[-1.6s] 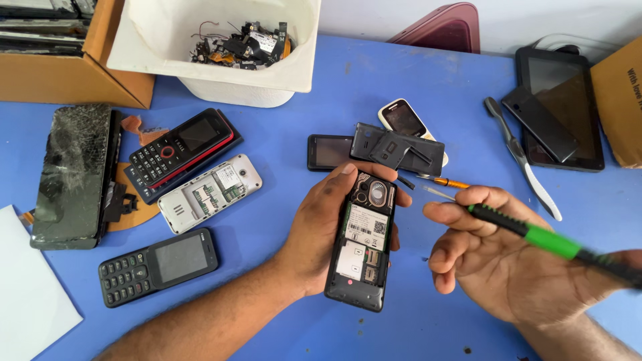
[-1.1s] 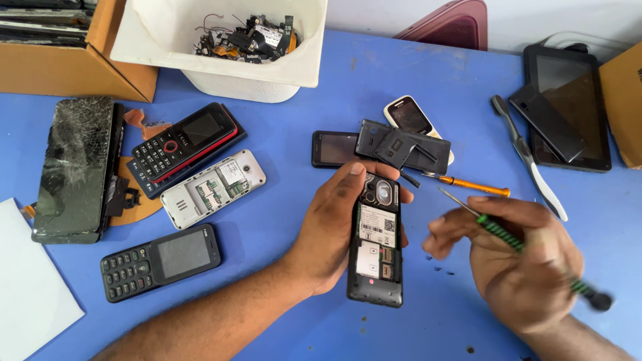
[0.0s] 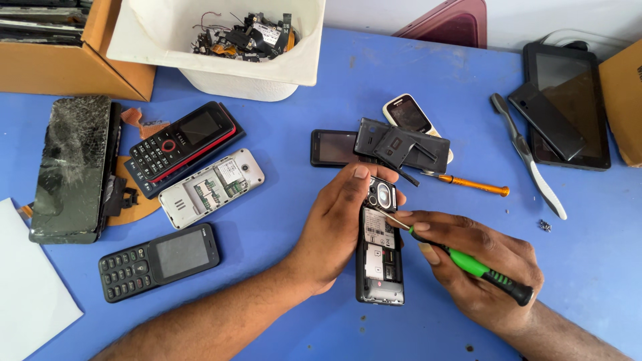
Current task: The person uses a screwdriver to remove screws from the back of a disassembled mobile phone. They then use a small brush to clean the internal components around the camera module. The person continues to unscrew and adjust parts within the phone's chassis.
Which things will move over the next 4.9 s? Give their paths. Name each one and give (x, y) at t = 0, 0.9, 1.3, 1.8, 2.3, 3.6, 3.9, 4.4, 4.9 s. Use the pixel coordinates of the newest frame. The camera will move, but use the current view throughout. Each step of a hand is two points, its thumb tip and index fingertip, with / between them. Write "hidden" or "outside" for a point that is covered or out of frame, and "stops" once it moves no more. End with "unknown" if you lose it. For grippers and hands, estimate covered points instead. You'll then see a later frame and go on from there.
green and black screwdriver: (459, 258) (448, 280) (435, 289) (441, 284) (446, 280) (430, 293) (429, 298) (462, 252) (431, 294)
right hand: (421, 241)/(425, 224) (405, 258)/(416, 237) (393, 259)/(403, 246) (398, 261)/(410, 245) (404, 260)/(415, 241) (391, 260)/(402, 248) (393, 265)/(402, 250) (425, 241)/(422, 230) (388, 259)/(401, 248)

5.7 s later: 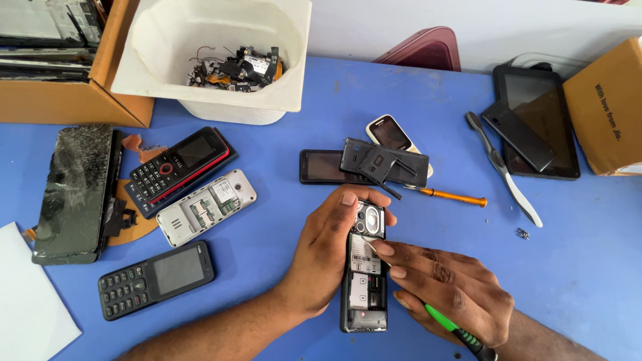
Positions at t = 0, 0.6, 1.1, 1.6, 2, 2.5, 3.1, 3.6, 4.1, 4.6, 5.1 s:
black phone with back cover removed: (365, 267) (368, 266) (369, 271) (363, 268) (364, 267) (361, 262) (356, 261) stops
green and black screwdriver: (429, 309) (467, 291) (454, 304) (445, 301) (442, 301) (453, 315) (435, 298) (434, 298) (428, 297) (431, 293) (425, 293)
left hand: (346, 195)/(384, 208) (353, 198)/(393, 201) (358, 206)/(402, 210) (352, 204)/(397, 211) (356, 202)/(396, 208) (352, 195)/(395, 203) (343, 188)/(389, 199) stops
right hand: (391, 283)/(401, 265) (433, 261)/(433, 249) (422, 270)/(428, 263) (416, 268)/(415, 262) (408, 268)/(412, 262) (414, 292)/(424, 274) (395, 276)/(410, 256) (394, 282)/(410, 259) (391, 275)/(402, 259) (392, 275)/(404, 254) (385, 275)/(397, 255)

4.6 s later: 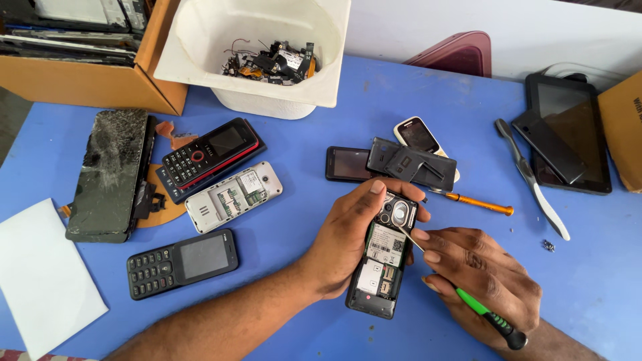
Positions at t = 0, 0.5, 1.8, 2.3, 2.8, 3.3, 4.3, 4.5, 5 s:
black phone with back cover removed: (382, 255) (382, 255) (381, 253) (382, 253) (382, 252) (381, 252) (385, 241) stops
green and black screwdriver: (460, 292) (454, 291) (460, 292) (457, 291) (454, 291) (450, 289) (495, 284) stops
left hand: (377, 181)/(418, 196) (378, 182)/(416, 197) (377, 180)/(414, 196) (377, 179)/(415, 196) (376, 178)/(414, 195) (373, 180)/(412, 194) (390, 187)/(426, 190) (395, 192)/(430, 195) (393, 193)/(430, 200)
right hand: (419, 272)/(435, 251) (411, 272)/(428, 251) (418, 264)/(435, 252) (419, 267)/(432, 253) (416, 269)/(429, 253) (412, 265)/(426, 252) (462, 261)/(469, 247) (455, 267)/(464, 244) (452, 274)/(462, 247)

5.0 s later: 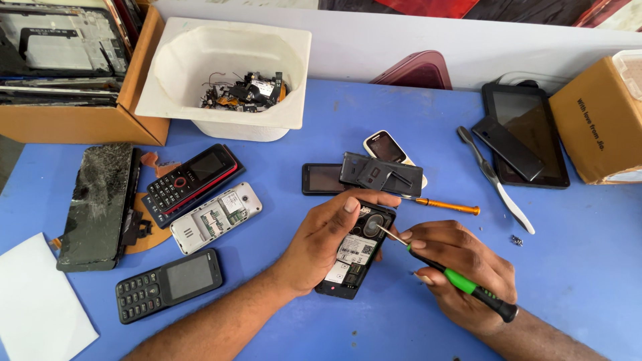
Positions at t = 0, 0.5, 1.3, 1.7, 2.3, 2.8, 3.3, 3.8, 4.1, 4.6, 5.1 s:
black phone with back cover removed: (354, 251) (355, 252) (353, 252) (353, 253) (354, 254) (354, 255) (354, 255) (350, 257) (346, 261) (338, 266) (334, 287)
green and black screwdriver: (449, 275) (453, 272) (450, 275) (448, 275) (450, 277) (455, 277) (453, 269) (448, 275) (444, 278) (446, 273) (425, 275)
left hand: (353, 202)/(391, 205) (353, 201)/(392, 205) (351, 198)/(391, 205) (353, 201)/(392, 209) (355, 204)/(394, 211) (358, 205)/(395, 212) (357, 205)/(393, 213) (365, 211)/(395, 223) (368, 214)/(393, 228) (371, 218)/(382, 243) (393, 233)/(374, 245)
right hand: (413, 271)/(421, 245) (423, 272)/(430, 242) (418, 260)/(423, 244) (410, 261)/(420, 243) (417, 256)/(421, 247) (422, 250)/(426, 246) (425, 245)/(426, 240) (420, 255)/(423, 251) (413, 258)/(418, 252) (410, 253)/(418, 252) (393, 267)/(398, 264)

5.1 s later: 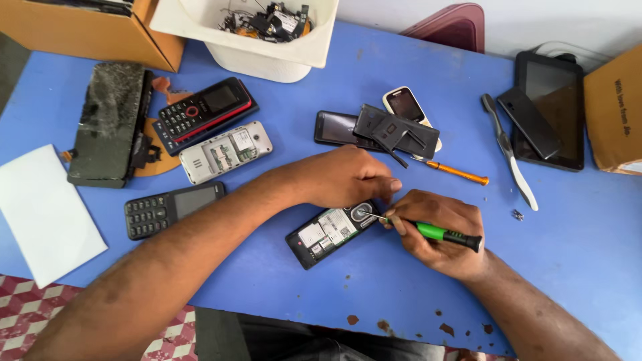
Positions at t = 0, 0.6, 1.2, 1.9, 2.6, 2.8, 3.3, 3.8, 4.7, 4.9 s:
black phone with back cover removed: (333, 232) (353, 224) (343, 221) stops
green and black screwdriver: (425, 230) (447, 204) (440, 212) (440, 211) (444, 205) (441, 205) (443, 202) (442, 202) (456, 193) (445, 200)
left hand: (401, 187)/(378, 198) (356, 215)/(391, 175) (354, 216)/(382, 199) (353, 215)/(381, 197) (356, 216)/(384, 196) (355, 217)/(382, 197) (353, 216)/(381, 198) (353, 218)/(379, 199) (353, 218)/(382, 197) (347, 222)/(385, 193)
right hand: (395, 219)/(400, 216) (420, 193)/(422, 193) (414, 206)/(415, 204) (414, 207)/(413, 207) (418, 202)/(413, 203) (418, 203)/(412, 203) (419, 200)/(412, 201) (416, 201)/(408, 202) (437, 190)/(426, 190) (425, 198)/(417, 197)

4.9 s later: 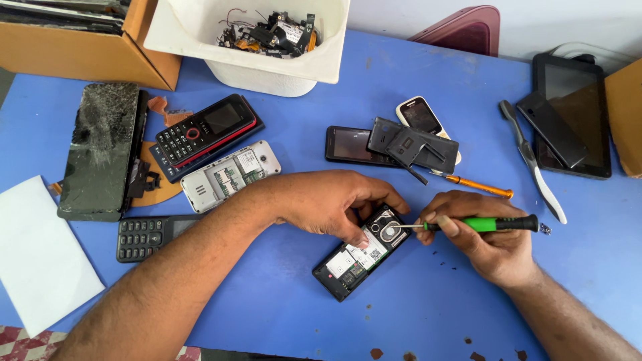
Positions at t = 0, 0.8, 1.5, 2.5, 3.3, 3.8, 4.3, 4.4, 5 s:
green and black screwdriver: (470, 225) (470, 222) (476, 214) (467, 209) stops
right hand: (449, 224)/(439, 222) (446, 219)/(435, 222) (457, 210)/(445, 213) (452, 208)/(439, 213) (445, 212)/(433, 216) (445, 208)/(434, 216) stops

